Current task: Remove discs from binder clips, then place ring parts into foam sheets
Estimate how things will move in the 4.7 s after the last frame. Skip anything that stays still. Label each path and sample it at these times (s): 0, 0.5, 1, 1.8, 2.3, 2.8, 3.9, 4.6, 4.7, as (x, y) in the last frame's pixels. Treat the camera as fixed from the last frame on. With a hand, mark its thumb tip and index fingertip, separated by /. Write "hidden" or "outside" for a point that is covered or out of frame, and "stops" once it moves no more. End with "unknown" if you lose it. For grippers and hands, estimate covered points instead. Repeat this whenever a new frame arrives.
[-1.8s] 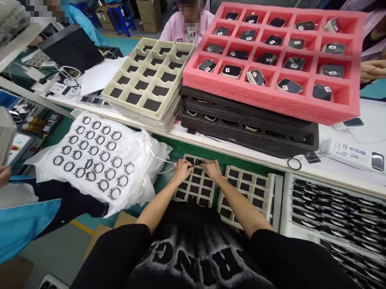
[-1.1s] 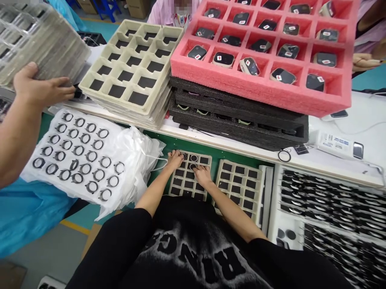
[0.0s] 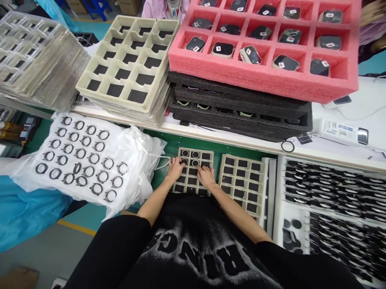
black ring part: hidden hidden hidden (108, 166) (102, 169) (180, 182) (183, 170) stops
black ring part: hidden hidden hidden (119, 175) (118, 179) (195, 184) (194, 172) stops
left hand: (182, 166)/(184, 166) (186, 171)/(186, 165) (113, 196)/(120, 191) (109, 169)/(110, 168) (106, 171)/(102, 170) (184, 186)/(182, 185) (185, 176)/(184, 175) (187, 178)/(188, 176) (186, 178)/(188, 177)
right hand: (199, 172)/(196, 166) (199, 173)/(196, 166) (153, 196)/(152, 195) (121, 176)/(123, 176) (120, 181)/(124, 178) (195, 184)/(194, 185) (195, 177)/(194, 177) (195, 189)/(194, 187) (196, 190)/(194, 188)

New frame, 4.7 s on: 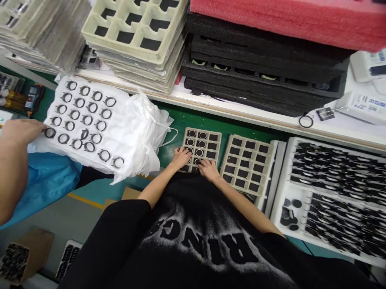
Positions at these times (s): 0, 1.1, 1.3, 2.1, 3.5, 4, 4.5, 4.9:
black ring part: hidden hidden hidden hidden (103, 162) (89, 121) (105, 119) (137, 133)
black ring part: hidden hidden hidden hidden (116, 170) (104, 108) (108, 109) (176, 142)
left hand: (190, 156)/(192, 155) (192, 161)/(199, 158) (189, 163)/(195, 160) (197, 167)/(196, 166) (103, 167)/(105, 166) (93, 123)/(96, 124) (106, 122)/(107, 122) (140, 139)/(139, 141)
right hand: (199, 167)/(197, 166) (200, 169)/(198, 163) (199, 170)/(198, 165) (201, 169)/(200, 162) (113, 174)/(120, 173) (106, 115)/(110, 115) (106, 111)/(110, 110) (174, 146)/(173, 146)

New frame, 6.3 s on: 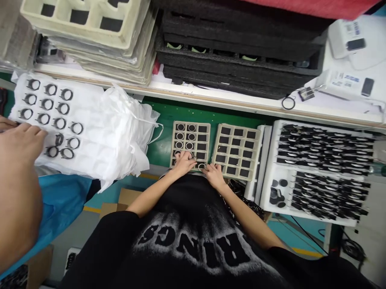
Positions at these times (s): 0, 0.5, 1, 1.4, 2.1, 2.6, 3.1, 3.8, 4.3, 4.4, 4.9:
black ring part: hidden hidden hidden (73, 156) (63, 144) (57, 147) (183, 144) (183, 151) (201, 135) (202, 131) (201, 136)
black ring part: hidden hidden hidden (73, 149) (77, 137) (110, 141) (207, 151) (207, 141) (207, 140) (204, 147) (211, 142)
left hand: (195, 163)/(192, 164) (198, 162)/(199, 159) (129, 164)/(134, 157) (79, 161)/(78, 157) (64, 149)/(68, 149) (57, 150)/(61, 150) (180, 149)/(177, 152) (189, 149)/(186, 152) (200, 134)/(199, 136) (204, 130)/(204, 132) (197, 126)/(197, 129)
right hand: (204, 171)/(201, 171) (205, 170)/(202, 169) (164, 168)/(167, 168) (74, 153)/(80, 150) (79, 138)/(82, 137) (114, 147)/(115, 146) (211, 154)/(209, 156) (208, 144)/(203, 146) (209, 146)/(204, 141) (206, 151)/(202, 146) (211, 142)/(207, 140)

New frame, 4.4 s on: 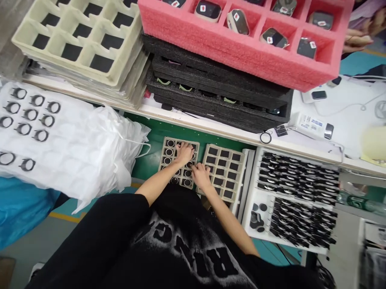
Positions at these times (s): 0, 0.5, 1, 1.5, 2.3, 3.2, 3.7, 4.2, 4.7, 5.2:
beige compartment tray with black pads: (222, 173) (222, 173) (222, 173) (222, 173) (222, 173) (222, 173) (220, 170) (219, 171) (237, 172) (237, 172)
black ring part: (192, 166) (199, 162) (192, 148) (193, 149) (188, 175) (194, 181) (216, 209) (216, 205) (234, 219) (235, 206)
left hand: (193, 150)/(193, 151) (187, 146)/(187, 148) (174, 159)/(174, 162) (174, 166)/(174, 168) (153, 139)/(150, 131) (114, 87)/(101, 72) (207, 195)/(207, 190) (204, 197)/(205, 191) (227, 194)/(217, 189) (227, 194)/(217, 189)
right hand: (194, 171)/(191, 165) (199, 163)/(196, 160) (193, 150)/(191, 151) (191, 154)/(189, 151) (193, 174)/(186, 169) (198, 179)/(191, 176) (224, 208)/(216, 203) (222, 205)/(216, 200) (244, 223)/(233, 211) (245, 208)/(234, 199)

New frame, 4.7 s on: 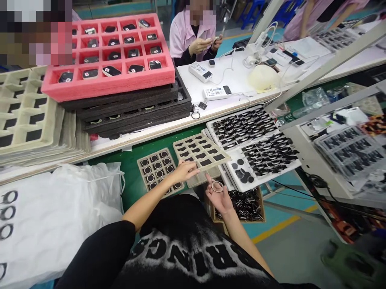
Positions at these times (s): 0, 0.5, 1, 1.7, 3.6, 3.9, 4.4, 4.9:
beige compartment tray with black pads: (201, 152) (200, 152) (200, 151) (198, 146) hidden (193, 159) (189, 152) (188, 152)
black ring part: (217, 187) (210, 176) (210, 175) (214, 173) (158, 174) hidden hidden hidden
right hand: (223, 184)/(214, 181) (215, 172)/(208, 172) (218, 171)/(208, 169) (222, 169)/(210, 164) (158, 178)/(159, 172) (208, 175)/(212, 175) (193, 166)/(195, 166) (188, 165)/(190, 168)

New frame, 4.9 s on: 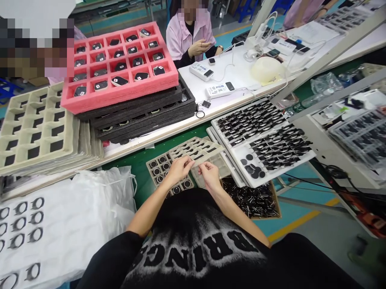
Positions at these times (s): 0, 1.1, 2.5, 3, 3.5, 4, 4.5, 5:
beige compartment tray with black pads: (195, 151) (189, 154) (135, 193) (131, 197) (147, 190) (167, 177) (171, 175) (165, 177)
black ring part: hidden hidden hidden hidden (183, 172) (209, 172) (201, 169) (176, 182)
left hand: (194, 162)/(191, 167) (189, 158)/(186, 160) (108, 222)/(114, 220) (128, 232)/(130, 233) (169, 197)/(167, 200) (193, 190)/(191, 190) (193, 189)/(193, 189) (172, 183)/(176, 182)
right hand: (197, 163)/(199, 166) (211, 149)/(208, 150) (229, 175)/(230, 174) (166, 182)/(165, 183) (183, 172)/(182, 173) (208, 173)/(210, 175) (201, 168)/(203, 171) (177, 182)/(181, 183)

